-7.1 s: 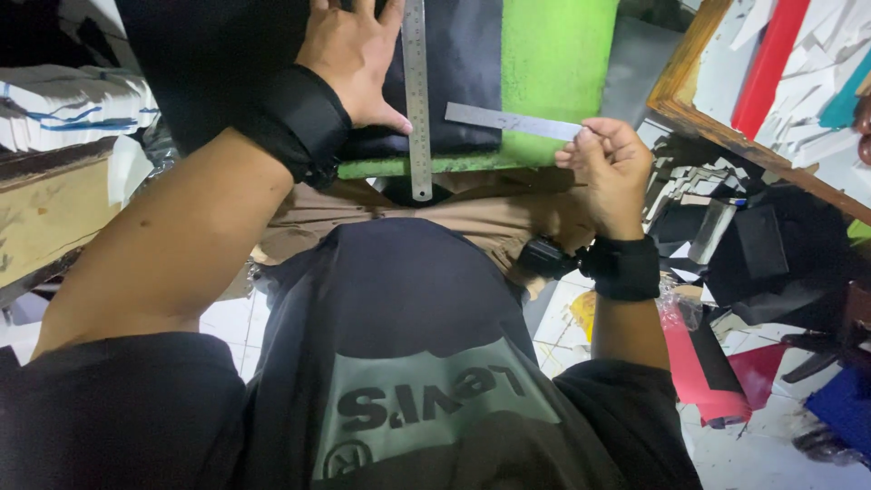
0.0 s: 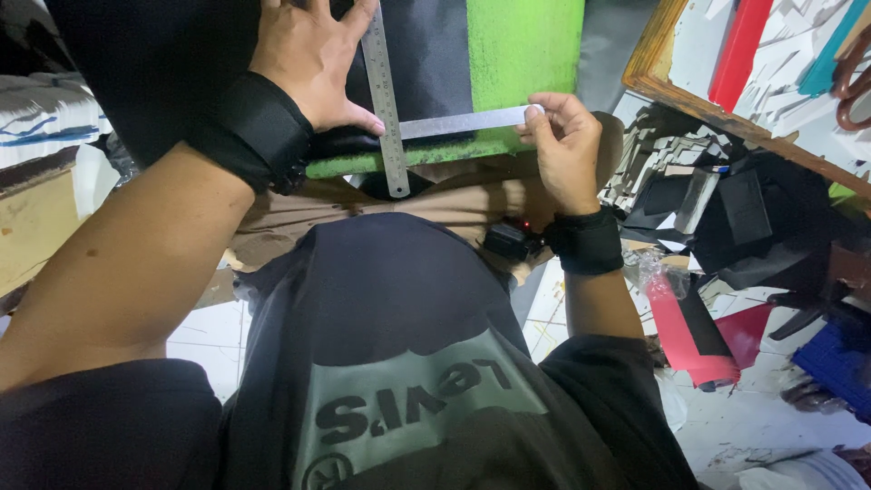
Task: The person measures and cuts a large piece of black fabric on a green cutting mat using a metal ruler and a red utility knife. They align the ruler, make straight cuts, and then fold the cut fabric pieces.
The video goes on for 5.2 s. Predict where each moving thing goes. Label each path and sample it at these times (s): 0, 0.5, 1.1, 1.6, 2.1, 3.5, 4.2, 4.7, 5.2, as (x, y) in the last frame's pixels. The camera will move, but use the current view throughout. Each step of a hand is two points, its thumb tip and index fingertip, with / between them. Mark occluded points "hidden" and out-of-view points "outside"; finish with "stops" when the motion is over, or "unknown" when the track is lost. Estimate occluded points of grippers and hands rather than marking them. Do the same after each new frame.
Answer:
short steel ruler: (470, 122) (470, 123) (471, 122) (490, 76) outside outside stops
long steel ruler: hidden hidden (381, 83) (379, 49) (379, 32) (386, 15) stops
right hand: (531, 108)/(530, 100) (530, 109)/(529, 101) (531, 110)/(530, 102) (563, 63)/(557, 52) outside outside stops

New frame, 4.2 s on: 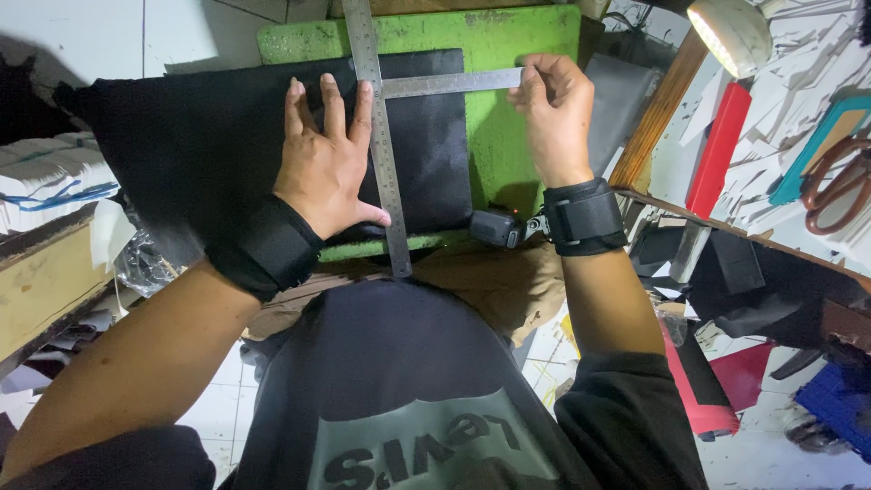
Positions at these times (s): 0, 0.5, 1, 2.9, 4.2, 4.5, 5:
short steel ruler: (457, 82) (457, 83) (456, 83) (466, 221) (486, 188) (448, 160) (434, 173)
right hand: (525, 69)/(522, 62) (525, 68)/(520, 63) (525, 67)/(521, 61) (530, 196)/(526, 186) (553, 198)/(552, 191) (492, 189)/(489, 185) (589, 193)/(616, 170)

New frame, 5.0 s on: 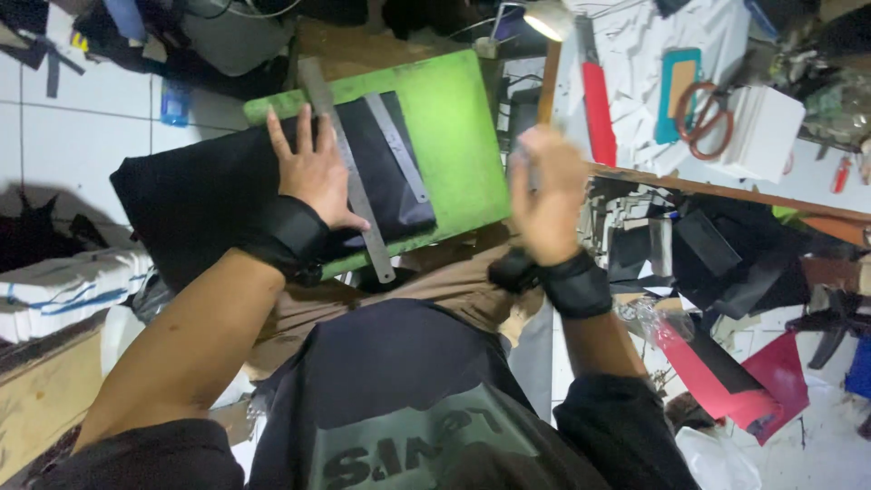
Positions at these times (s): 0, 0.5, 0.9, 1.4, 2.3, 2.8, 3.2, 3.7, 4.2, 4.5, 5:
long steel ruler: (347, 166) (355, 170) (356, 166) (361, 168) (369, 183) (367, 181) (355, 156) (343, 139) (346, 141) (362, 162) (352, 157)
red utility knife: (597, 109) (591, 112) (409, 171) (365, 133) (396, 219) (411, 252) (441, 219) (352, 111) (334, 100) (371, 161) (416, 216)
left hand: (360, 234)/(328, 146) (367, 238)/(332, 143) (370, 234)/(335, 131) (374, 235)/(338, 132) (370, 220)/(333, 147) (369, 218)/(334, 154) (370, 199)/(320, 116) (371, 207)/(315, 110) (372, 207)/(322, 119) (371, 203)/(320, 119) (368, 200)/(314, 118)
right hand: (514, 164)/(525, 139) (580, 136)/(602, 113) (420, 191)/(416, 150) (383, 173)/(381, 120) (417, 258)/(403, 209) (440, 287)/(421, 243) (447, 246)/(438, 198) (378, 149)/(360, 97) (365, 140)/(343, 86) (402, 203)/(379, 154) (449, 250)/(422, 202)

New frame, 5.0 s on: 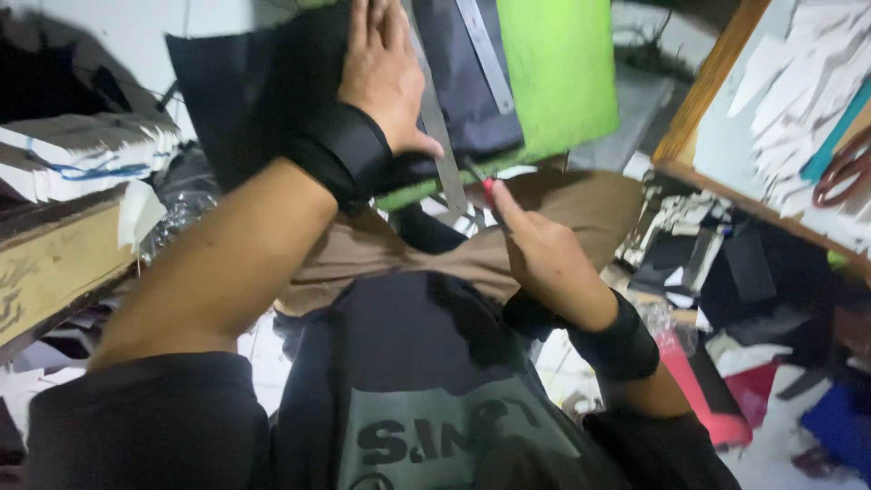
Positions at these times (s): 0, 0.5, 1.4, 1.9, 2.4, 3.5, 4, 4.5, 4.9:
long steel ruler: (427, 90) (416, 70) (427, 90) (413, 69) (428, 94) (412, 60) (420, 73) stops
red utility knife: (490, 188) (431, 6) (490, 188) (425, 11) (447, 99) (423, 9) (450, 95) (525, 87) (590, 86)
small folded black fabric piece: hidden hidden hidden hidden hidden hidden (465, 53) (464, 67) (500, 70)
right hand: (511, 232)/(500, 173) (447, 62)/outside (509, 233)/(498, 177) (441, 73)/outside (460, 148)/(454, 85) (445, 62)/outside (474, 142)/(461, 75) (508, 123)/(526, 106) (558, 124)/(580, 101)

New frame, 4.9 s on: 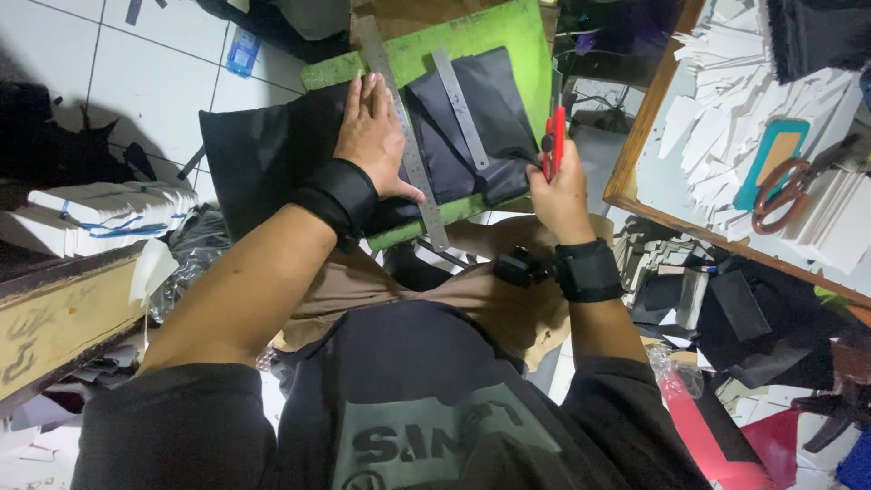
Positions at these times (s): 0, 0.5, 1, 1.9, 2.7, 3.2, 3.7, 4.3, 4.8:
short steel ruler: (460, 110) (460, 110) (460, 110) (460, 110) (460, 110) (460, 110) (435, 96) (450, 118) (693, 145)
long steel ruler: (403, 133) (402, 129) (409, 125) (404, 121) (407, 121) (405, 122) (407, 115) stops
red utility knife: (555, 136) (525, 159) (614, 151) (702, 142) (711, 152) stops
small folded black fabric piece: (474, 128) (460, 141) (464, 122) stops
left hand: (419, 203)/(383, 92) (419, 201)/(385, 88) (423, 193)/(392, 76) (421, 181)/(383, 73) (407, 152)/(388, 74) (401, 161)/(384, 77) (404, 155)/(390, 70) (402, 158)/(385, 79) (401, 154)/(385, 69)
right hand: (528, 168)/(544, 148) (510, 192)/(518, 154) (608, 170)/(628, 152) (681, 170)/(726, 144) (660, 187)/(701, 165) (465, 175)/(474, 147) (459, 151)/(469, 136) (481, 156)/(482, 154) (666, 195)/(670, 197)

